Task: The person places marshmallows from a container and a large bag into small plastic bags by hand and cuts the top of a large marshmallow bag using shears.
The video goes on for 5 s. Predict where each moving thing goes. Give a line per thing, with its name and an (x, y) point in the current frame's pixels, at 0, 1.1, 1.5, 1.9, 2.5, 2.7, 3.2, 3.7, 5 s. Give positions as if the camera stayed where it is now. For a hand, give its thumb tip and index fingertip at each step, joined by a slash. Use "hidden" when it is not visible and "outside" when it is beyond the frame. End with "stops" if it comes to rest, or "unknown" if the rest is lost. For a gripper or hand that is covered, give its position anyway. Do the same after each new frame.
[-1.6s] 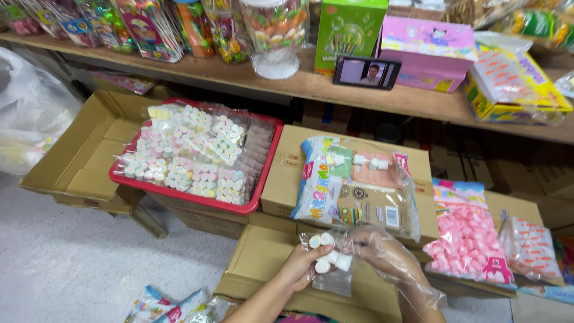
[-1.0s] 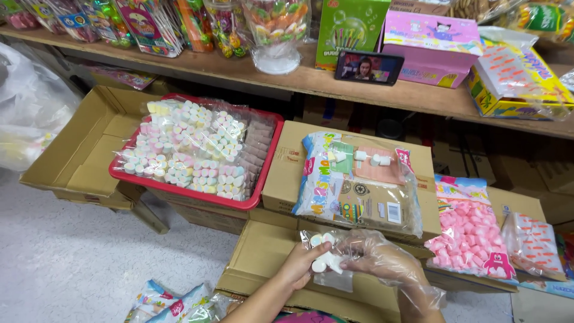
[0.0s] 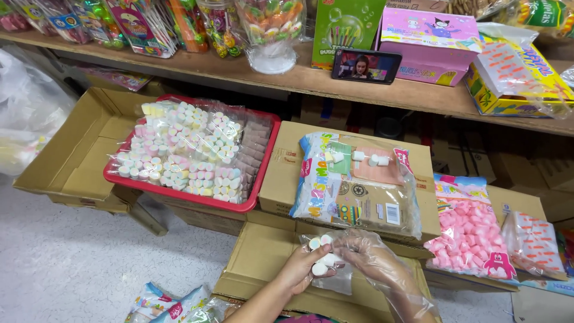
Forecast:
left hand: (330, 247)/(334, 244) (333, 250)/(336, 247) (336, 254)/(338, 247) (333, 253)/(338, 247) (336, 256)/(336, 252) (335, 256)/(336, 252) (332, 248)/(331, 244) (333, 250)/(328, 242) (339, 266)/(336, 248)
right hand: (338, 251)/(330, 249) (336, 263)/(335, 264) (341, 274)/(334, 271) (349, 273)/(338, 255) (341, 268)/(337, 252) (348, 268)/(345, 252) (354, 260)/(356, 263) (325, 266)/(332, 257) (364, 244)/(356, 243)

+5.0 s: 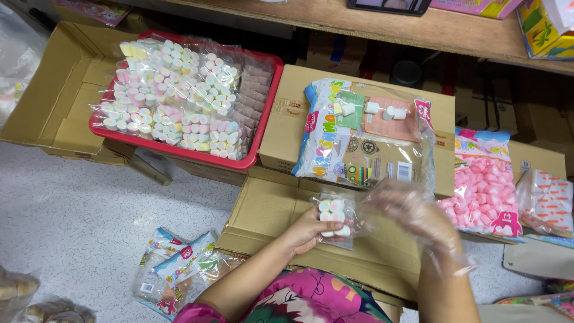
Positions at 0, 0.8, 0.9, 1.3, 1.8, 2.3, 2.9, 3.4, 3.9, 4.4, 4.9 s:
small clear plastic bag of marshmallows: (335, 218) (310, 196) (310, 193) (298, 170) (322, 168) (337, 184) (338, 187) (336, 191) stops
handful of pastel marshmallows: (391, 112) (377, 109) (375, 108) (367, 106) (331, 159) (350, 182) (353, 187) (350, 193) (344, 191) (350, 196) (345, 192)
left hand: (344, 225)/(341, 206) (314, 202)/(312, 184) (314, 202)/(311, 183) (305, 169)/(304, 153) (313, 169)/(321, 156) (334, 178)/(334, 169) (344, 179)/(338, 170) (345, 185)/(335, 175) (344, 189)/(336, 180) (345, 191)/(335, 176) (342, 189)/(332, 175)
right hand: (374, 205)/(364, 204) (358, 109)/(357, 108) (342, 104)/(339, 104) (355, 112)/(355, 104) (357, 134)/(347, 129) (342, 173)/(346, 167) (341, 179)/(342, 167) (351, 195)/(354, 192) (345, 201)/(346, 193) (352, 209)/(350, 198) (352, 195)/(352, 186)

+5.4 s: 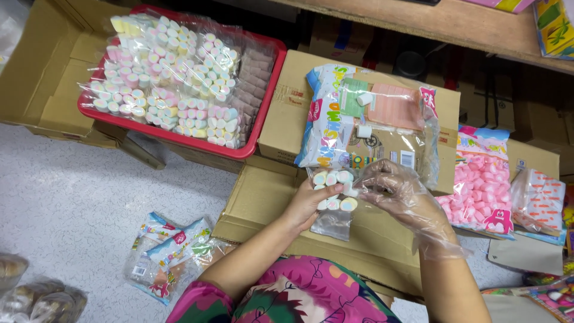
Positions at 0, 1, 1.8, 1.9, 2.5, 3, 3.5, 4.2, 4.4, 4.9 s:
small clear plastic bag of marshmallows: (335, 190) (289, 173) (296, 185) (293, 184) (287, 185) (287, 189) (289, 188) (302, 192) (304, 193) (317, 199)
handful of pale marshmallows: (364, 116) (364, 116) (364, 116) (364, 116) hidden hidden hidden (349, 180) (349, 182) (338, 192)
left hand: (348, 188)/(338, 174) (285, 167)/(289, 158) (289, 180)/(298, 163) (288, 179)/(296, 160) (283, 179)/(292, 160) (280, 181)/(286, 172) (283, 182)/(291, 167) (275, 183)/(298, 163) (266, 182)/(302, 162) (305, 184)/(321, 175)
right hand: (355, 195)/(358, 190) (376, 137)/(376, 128) (347, 109)/(343, 104) (360, 106)/(364, 102) (331, 139)/(326, 119) (342, 147)/(333, 145) (366, 159)/(357, 147) (343, 180)/(329, 162) (353, 185)/(336, 164) (343, 186)/(344, 181)

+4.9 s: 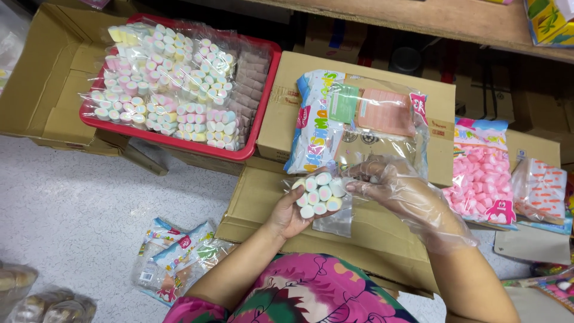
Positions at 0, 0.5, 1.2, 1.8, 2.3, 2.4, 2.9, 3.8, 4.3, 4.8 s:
small clear plastic bag of marshmallows: (320, 195) (339, 205) (343, 213) (342, 210) (343, 206) (343, 208) (345, 206) (343, 209) (324, 187) (328, 189)
handful of pale marshmallows: (340, 187) (364, 204) (365, 208) (365, 209) (357, 197) (358, 199) (365, 196) (358, 205) hidden hidden
left hand: (307, 181)/(323, 172) (326, 190)/(339, 189) (329, 200)/(346, 190) (334, 198)/(339, 193) (334, 194)/(344, 195) (335, 196)/(346, 198) (332, 192)/(346, 196) (331, 190)/(345, 186) (282, 178)/(313, 162) (313, 189)/(315, 179)
right hand: (345, 181)/(346, 176) (378, 196)/(370, 190) (360, 219)/(362, 202) (368, 211)/(369, 200) (371, 204)/(374, 196) (368, 206)/(371, 198) (375, 205)/(383, 191) (373, 214)/(373, 212) (347, 184)/(353, 185) (350, 185)/(348, 193)

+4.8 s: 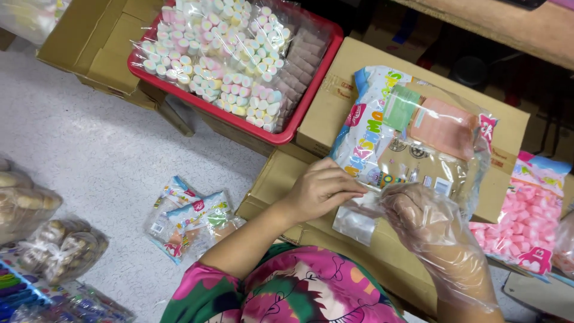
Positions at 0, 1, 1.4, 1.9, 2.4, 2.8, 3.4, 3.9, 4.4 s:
small clear plastic bag of marshmallows: (366, 196) (222, 5) (227, 3) stops
large clear marshmallow bag with colorful print: (413, 142) (413, 142) (418, 133) (350, 186) (232, 158) (181, 219) (190, 234) (192, 239) (192, 239)
left hand: (360, 197)/(366, 188) (262, 21)/(262, 7) (357, 107)/(352, 100) (255, 144)/(259, 145) (163, 165)/(169, 164) (141, 245)/(150, 240) (169, 208)/(155, 209) (180, 161)/(168, 155) (182, 161)/(175, 156)
right hand: (396, 200)/(393, 208) (505, 243)/(503, 238) (468, 179)/(499, 156) (409, 249)/(452, 210) (350, 241)/(364, 203) (372, 228)/(373, 201) (403, 244)/(401, 223) (415, 255)/(411, 235) (412, 253)/(409, 234)

